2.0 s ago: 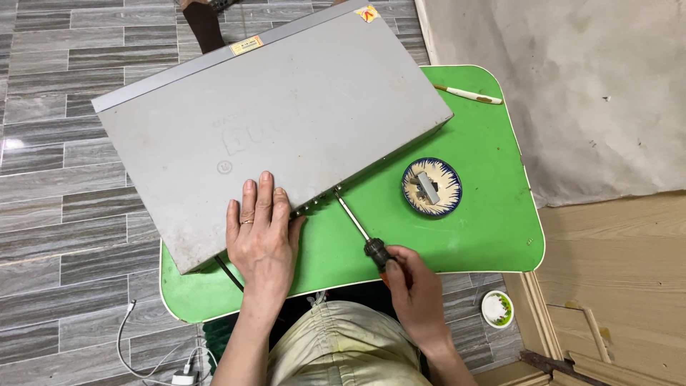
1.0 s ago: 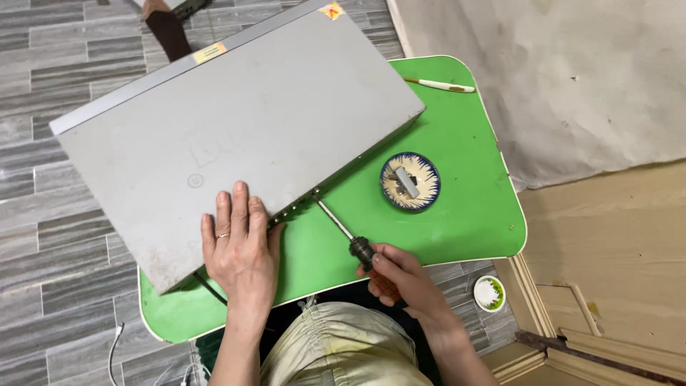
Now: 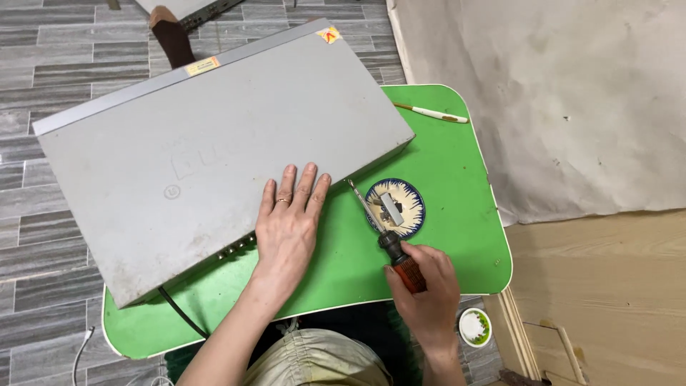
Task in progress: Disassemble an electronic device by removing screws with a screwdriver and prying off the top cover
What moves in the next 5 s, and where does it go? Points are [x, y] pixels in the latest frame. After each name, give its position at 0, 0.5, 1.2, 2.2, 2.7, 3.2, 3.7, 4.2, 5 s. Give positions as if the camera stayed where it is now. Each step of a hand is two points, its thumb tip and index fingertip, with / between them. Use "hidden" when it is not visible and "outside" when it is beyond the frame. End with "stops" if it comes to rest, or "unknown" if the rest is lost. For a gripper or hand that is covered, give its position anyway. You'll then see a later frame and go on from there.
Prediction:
right hand: [389, 271]/[403, 245] [385, 271]/[398, 246] [379, 272]/[393, 247] [390, 265]/[403, 246] [393, 268]/[410, 248] [382, 278]/[398, 254] [381, 280]/[406, 257] [385, 280]/[407, 259] [398, 268]/[388, 262]

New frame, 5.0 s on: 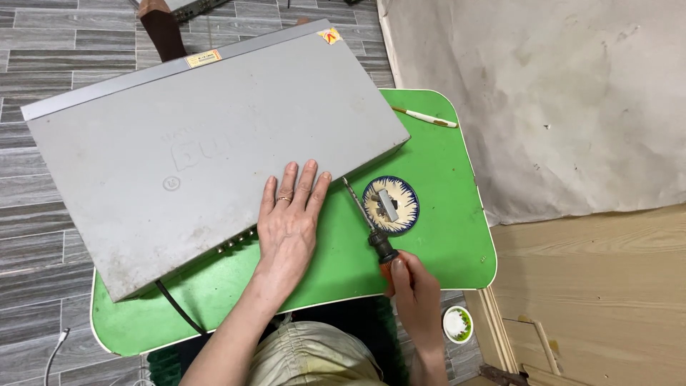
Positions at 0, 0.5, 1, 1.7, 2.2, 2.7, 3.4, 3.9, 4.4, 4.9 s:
orange and black screwdriver: [378, 240] [373, 245] [367, 249] [378, 244] [380, 241] [376, 244] [432, 248] [426, 183] [487, 160] [507, 170]
small blue-rimmed bowl: [389, 206] [389, 206] [389, 206] [389, 206] [389, 206] [389, 206] [389, 206] [391, 208] [447, 181] [454, 167]
left hand: [307, 211]/[323, 173] [306, 211]/[324, 173] [309, 212]/[325, 175] [308, 214]/[323, 177] [308, 213]/[323, 175] [309, 213]/[324, 175] [309, 214]/[326, 175] [303, 215]/[332, 174] [320, 215]/[332, 176] [331, 149]/[340, 138]
right hand: [396, 264]/[385, 259] [390, 267]/[376, 266] [364, 290]/[374, 256] [377, 275]/[395, 254] [403, 257]/[383, 260] [377, 271]/[374, 258] [415, 277]/[428, 257] [413, 214]/[429, 198] [467, 186]/[483, 179] [490, 195]/[515, 184]

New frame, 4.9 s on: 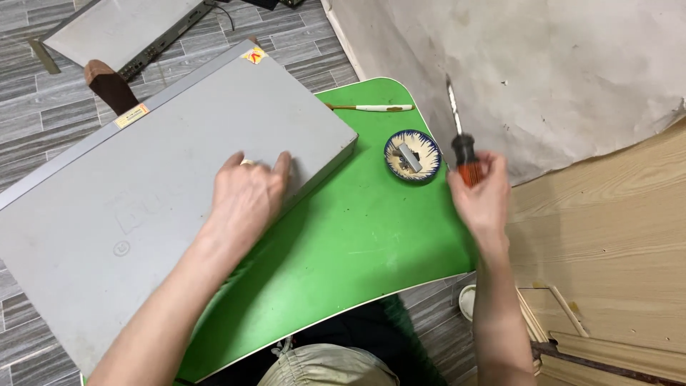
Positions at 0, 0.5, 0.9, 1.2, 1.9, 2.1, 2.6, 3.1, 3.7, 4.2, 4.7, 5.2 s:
orange and black screwdriver: [463, 145] [404, 211] [397, 199] [394, 196] [395, 192] [391, 196] [390, 193] [390, 192] [415, 222] hidden hidden hidden
left hand: [274, 175]/[282, 161] [350, 132]/[347, 129] [350, 128]/[347, 128] [350, 128]/[347, 128] [348, 128]/[345, 128] [348, 128]/[343, 129] [348, 128]/[340, 132] [346, 126]/[337, 131] [343, 131]/[340, 122] [251, 162]/[240, 146] [160, 369]/[183, 374] [197, 379]/[215, 380]
right hand: [452, 175]/[476, 156] [406, 236]/[416, 211] [399, 222]/[410, 200] [398, 220]/[408, 199] [401, 213]/[416, 195] [394, 211]/[410, 196] [395, 212]/[408, 198] [400, 208]/[405, 200] [435, 235]/[427, 232] [465, 248]/[470, 241] [421, 213]/[425, 207] [411, 241]/[415, 237]

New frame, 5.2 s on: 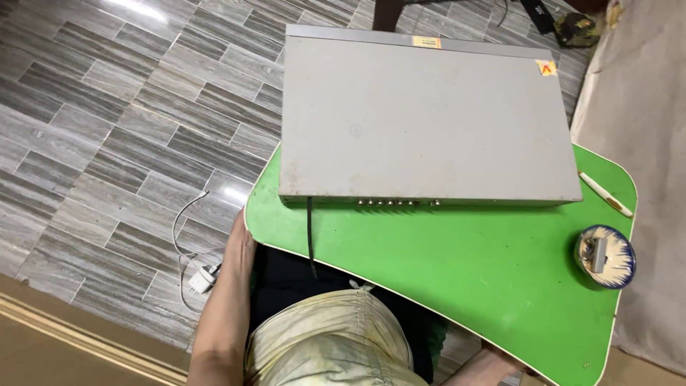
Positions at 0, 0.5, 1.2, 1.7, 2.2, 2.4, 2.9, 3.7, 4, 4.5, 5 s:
silver DVD player: [423, 120] [423, 120] [423, 120] [423, 120] [406, 156] [430, 177] [442, 170] [388, 164] [386, 164] [390, 143] [400, 155]
orange and black screwdriver: hidden [507, 379] outside [639, 147] [547, 104] [562, 125] [578, 130] [583, 114] [603, 170] [573, 269] [563, 274]
left hand: [248, 264]/[252, 276] [245, 244]/[247, 258] [179, 184]/[181, 180] [214, 201]/[223, 191] [263, 226]/[247, 194] [275, 238]/[239, 207] [285, 243]/[275, 200] [346, 228]/[352, 235] [353, 208]/[350, 208] [363, 156]/[356, 124] [381, 146]/[368, 131]
right hand: [492, 329]/[495, 328] [509, 360]/[507, 362] outside [609, 162]/[607, 162] [536, 119]/[534, 120] [557, 137]/[547, 142] [569, 141]/[563, 146] [564, 128]/[551, 139] [572, 185]/[568, 191] [555, 276]/[554, 253] [551, 286]/[560, 255]

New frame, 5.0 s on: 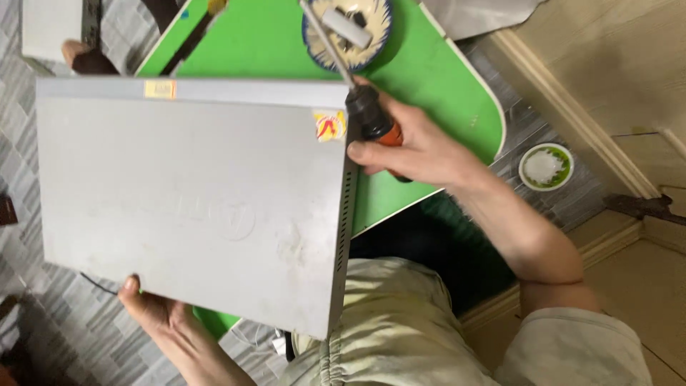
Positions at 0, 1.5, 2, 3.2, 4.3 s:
silver DVD player: [193, 195] [190, 212] [177, 211] [156, 203] [132, 214]
orange and black screwdriver: [363, 103] [368, 110] [369, 112] [355, 166] [442, 117]
small gray rectangular piece: [346, 28] [346, 28] [346, 28] [346, 28] [341, 47]
right hand: [354, 150]/[348, 78] [369, 165]/[373, 144] [355, 162]/[351, 127] [369, 208]/[340, 124] [415, 159]/[419, 103]

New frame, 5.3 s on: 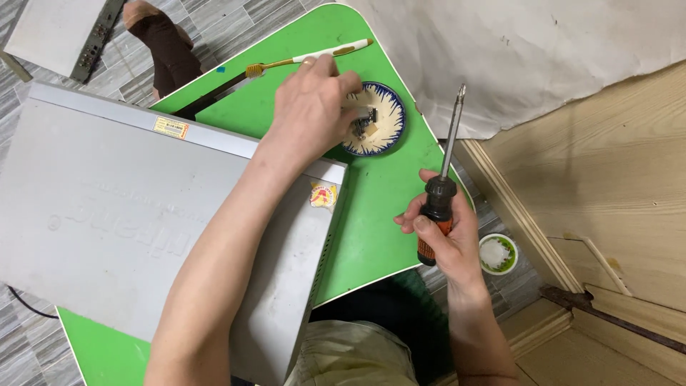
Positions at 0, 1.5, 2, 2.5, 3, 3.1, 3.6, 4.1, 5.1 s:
orange and black screwdriver: [441, 190] [368, 254] [361, 249] [376, 259] [397, 261] [404, 257] [416, 247] [414, 244] [411, 240]
small metal screw: hidden [284, 217] [268, 211] [281, 229] [312, 225] [321, 221] [337, 217] [339, 215] hidden
left hand: [345, 112]/[351, 91] [258, 211]/[270, 204] [258, 214]/[269, 205] [274, 232]/[284, 226] [297, 239]/[307, 212] [296, 237]/[305, 206] [333, 188]/[327, 144] [342, 179]/[338, 138] [390, 234]/[385, 230]
right hand: [416, 220]/[422, 175] [374, 277]/[377, 242] [370, 272]/[368, 239] [386, 282]/[382, 242] [405, 285]/[404, 245] [413, 282]/[412, 244] [428, 267]/[425, 234] [425, 264]/[421, 231] [419, 257]/[425, 232]

